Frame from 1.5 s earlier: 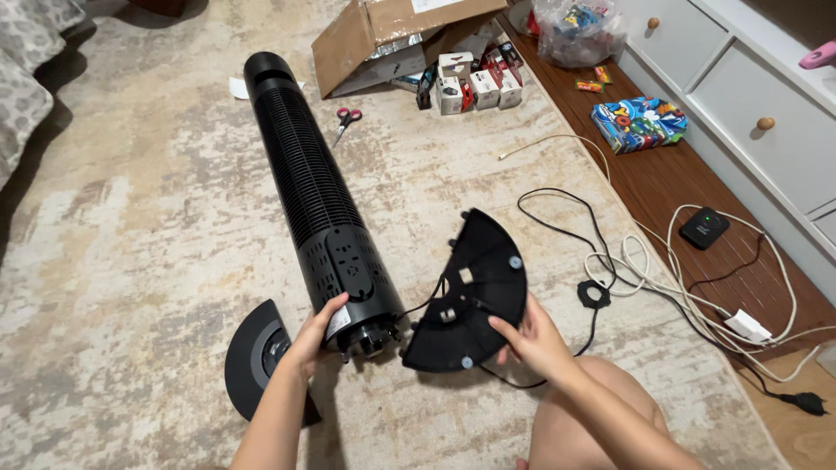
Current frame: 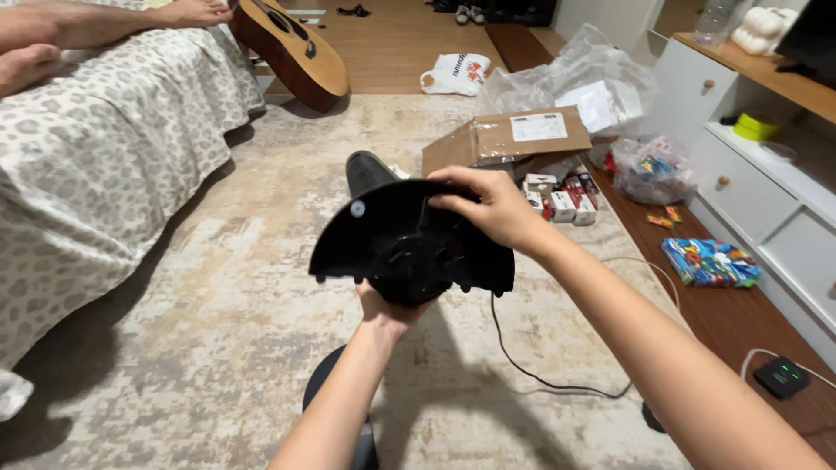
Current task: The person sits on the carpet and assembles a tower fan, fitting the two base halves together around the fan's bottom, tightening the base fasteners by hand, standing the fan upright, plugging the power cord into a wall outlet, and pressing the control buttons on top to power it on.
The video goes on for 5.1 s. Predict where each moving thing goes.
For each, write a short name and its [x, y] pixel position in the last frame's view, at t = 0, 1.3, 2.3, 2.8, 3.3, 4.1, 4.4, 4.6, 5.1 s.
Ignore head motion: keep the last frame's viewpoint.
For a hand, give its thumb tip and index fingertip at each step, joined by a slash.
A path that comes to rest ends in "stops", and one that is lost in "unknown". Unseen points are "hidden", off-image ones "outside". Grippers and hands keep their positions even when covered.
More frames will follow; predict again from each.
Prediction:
black semicircular base half with tabs: [411, 232] [395, 230] [378, 243] [383, 240] [390, 250] [524, 360] [545, 358] stops
black semicircular base half: [329, 385] [329, 385] [329, 385] [329, 385] [329, 385] [329, 385] [348, 404] [337, 395] [427, 383]
left hand: [369, 255]/[410, 238] [355, 263]/[398, 259] [344, 270]/[385, 264] [343, 267]/[388, 263] [346, 269]/[392, 261] [328, 272]/[376, 265] [328, 266]/[379, 259] [330, 267]/[381, 260] [339, 254]/[389, 245]
right hand: [439, 204]/[434, 184] [400, 202]/[393, 181] [395, 251]/[401, 199] [400, 245]/[409, 197] [404, 255]/[412, 206] [533, 385]/[563, 368] [354, 457]/[377, 404] outside/[369, 406] [400, 436]/[420, 393]

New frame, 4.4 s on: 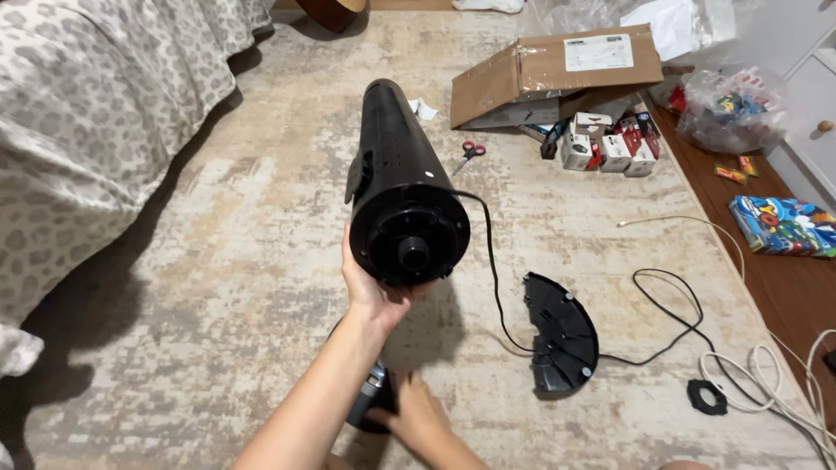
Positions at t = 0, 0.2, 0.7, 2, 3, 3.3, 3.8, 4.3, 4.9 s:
black tower fan body: [400, 180] [402, 180] [410, 166] [409, 164] [406, 158] [409, 159] [411, 158] hidden hidden
black semicircular base half: [368, 389] [356, 372] [465, 388] [544, 372] [463, 292] [461, 270] [459, 248] [481, 243] [490, 239]
left hand: [345, 224]/[403, 215] [347, 225]/[406, 216] [357, 209]/[414, 199] [354, 204]/[418, 194] [364, 212]/[414, 200] [365, 221]/[412, 209] [370, 228]/[413, 215] unknown
right hand: [374, 414]/[398, 363] [361, 435]/[389, 363] [422, 401]/[444, 357] [579, 341]/[570, 322] [489, 254]/[482, 254] [487, 252]/[483, 249] [490, 253]/[490, 251] [501, 256]/[500, 253] [509, 253]/[508, 255]

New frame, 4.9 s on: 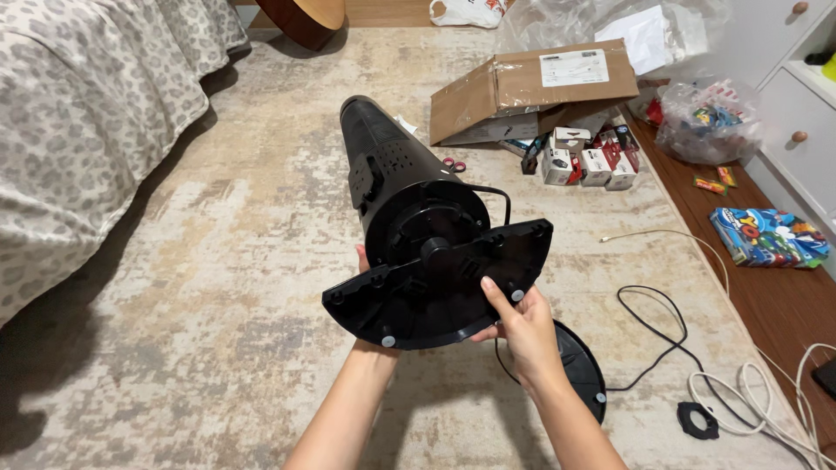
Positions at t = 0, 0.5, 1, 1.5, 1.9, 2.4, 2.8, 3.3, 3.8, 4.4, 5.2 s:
black semicircular base half with tabs: [575, 368] [575, 368] [554, 379] [643, 221] hidden [272, 292] [292, 292] [309, 272] [319, 262] [331, 229] [400, 209]
black semicircular base half: [441, 295] hidden hidden hidden hidden hidden hidden hidden hidden hidden [413, 292]
right hand: [486, 279]/[486, 280] [555, 322]/[573, 309] [563, 356]/[573, 354] [632, 190]/[633, 162] [435, 212]/[427, 165] [416, 204]/[411, 166] [421, 207]/[409, 157] [407, 210]/[396, 156] [412, 209]/[396, 160] [406, 188]/[401, 144] [440, 181]/[440, 137]

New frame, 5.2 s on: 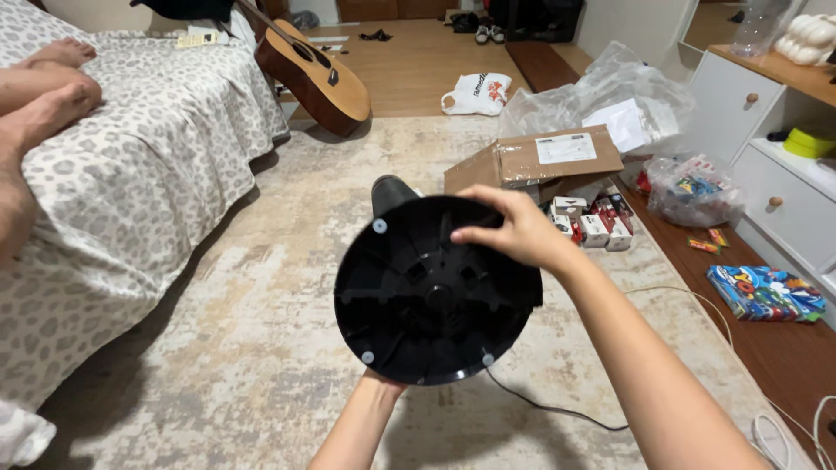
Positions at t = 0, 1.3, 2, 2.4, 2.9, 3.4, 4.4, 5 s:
black tower fan body: [396, 196] [406, 274] [400, 287] [397, 287] [395, 283] [395, 271] stops
black semicircular base half with tabs: [438, 248] [423, 393] [417, 393] [421, 398] [419, 395] [418, 376] [418, 378] [425, 372]
black semicircular base half: [434, 339] [430, 429] [430, 430] [425, 433] [420, 431] [421, 411] [420, 411] [427, 407]
left hand: [401, 302]/[426, 287] [359, 349]/[374, 347] [398, 418]/[376, 405] [394, 419]/[372, 405] [397, 423]/[381, 355] [398, 402]/[383, 341] [389, 405]/[382, 344] [396, 404]/[390, 337]
right hand: [457, 240]/[456, 206] [453, 392]/[452, 371] [437, 396]/[444, 370] [455, 415]/[458, 367] [450, 412]/[448, 376] [449, 391]/[448, 357] [450, 385]/[448, 352] [458, 380]/[455, 350]

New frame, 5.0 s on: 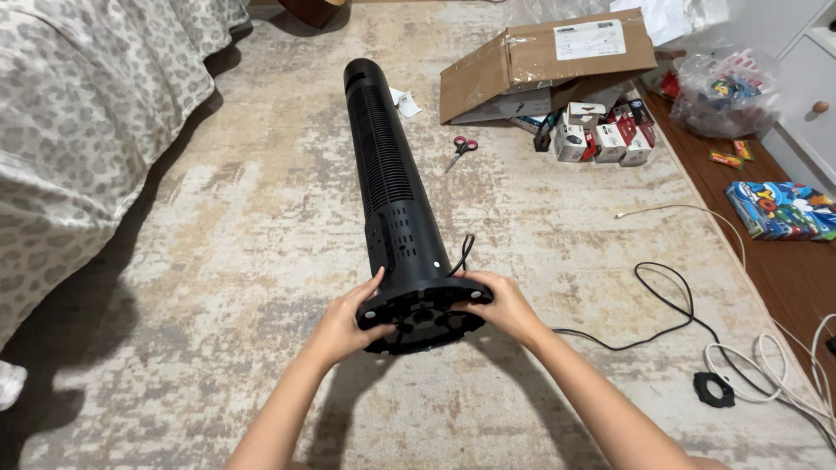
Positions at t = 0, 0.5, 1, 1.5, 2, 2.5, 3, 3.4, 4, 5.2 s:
black tower fan body: [391, 191] [391, 189] [390, 188] [389, 189] [391, 191] [396, 189] [382, 185] [390, 184] [393, 188] [427, 181]
black semicircular base half with tabs: [423, 300] [423, 298] [423, 299] [421, 305] [424, 302] [423, 299] [397, 297] [411, 296] [410, 295] [475, 291]
black semicircular base half: [426, 336] [425, 336] [424, 334] [424, 335] [426, 334] [427, 332] [394, 333] [409, 331] [412, 330] [473, 324]
black plastic locking ring nut: [713, 389] [713, 389] [713, 389] [713, 389] [713, 389] [713, 389] [691, 379] [602, 326] [502, 296] [466, 328]
left hand: [393, 333]/[385, 265] [383, 337]/[379, 271] [384, 347]/[381, 263] [386, 337]/[374, 271] [387, 337]/[374, 269] [383, 343]/[374, 267] [367, 257]/[378, 294] [385, 250]/[394, 290] [385, 257]/[384, 271] [458, 246]/[424, 235]
right hand: [458, 308]/[455, 277] [468, 318]/[468, 283] [464, 320]/[461, 268] [463, 323]/[457, 289] [462, 320]/[453, 272] [465, 318]/[461, 267] [667, 365]/[685, 359] [585, 342]/[606, 304] [499, 319]/[476, 281] [474, 331]/[464, 331]

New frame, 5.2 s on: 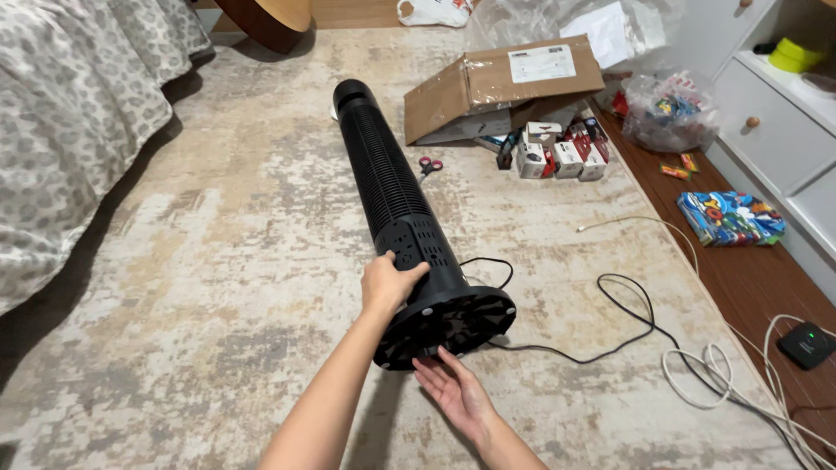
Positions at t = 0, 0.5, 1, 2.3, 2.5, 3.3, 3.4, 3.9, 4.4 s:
black tower fan body: [392, 202] [407, 200] stops
black plastic locking ring nut: [432, 351] [448, 343] [452, 336] [448, 333] [449, 334] [452, 335] stops
right hand: [445, 352]/[435, 353] [458, 342]/[448, 346] [432, 344]/[465, 335] [481, 341]/[451, 353] [473, 343]/[467, 339] [485, 354]/[466, 346] [480, 348]/[446, 346] [461, 326]/[455, 338] [456, 334]/[470, 336]

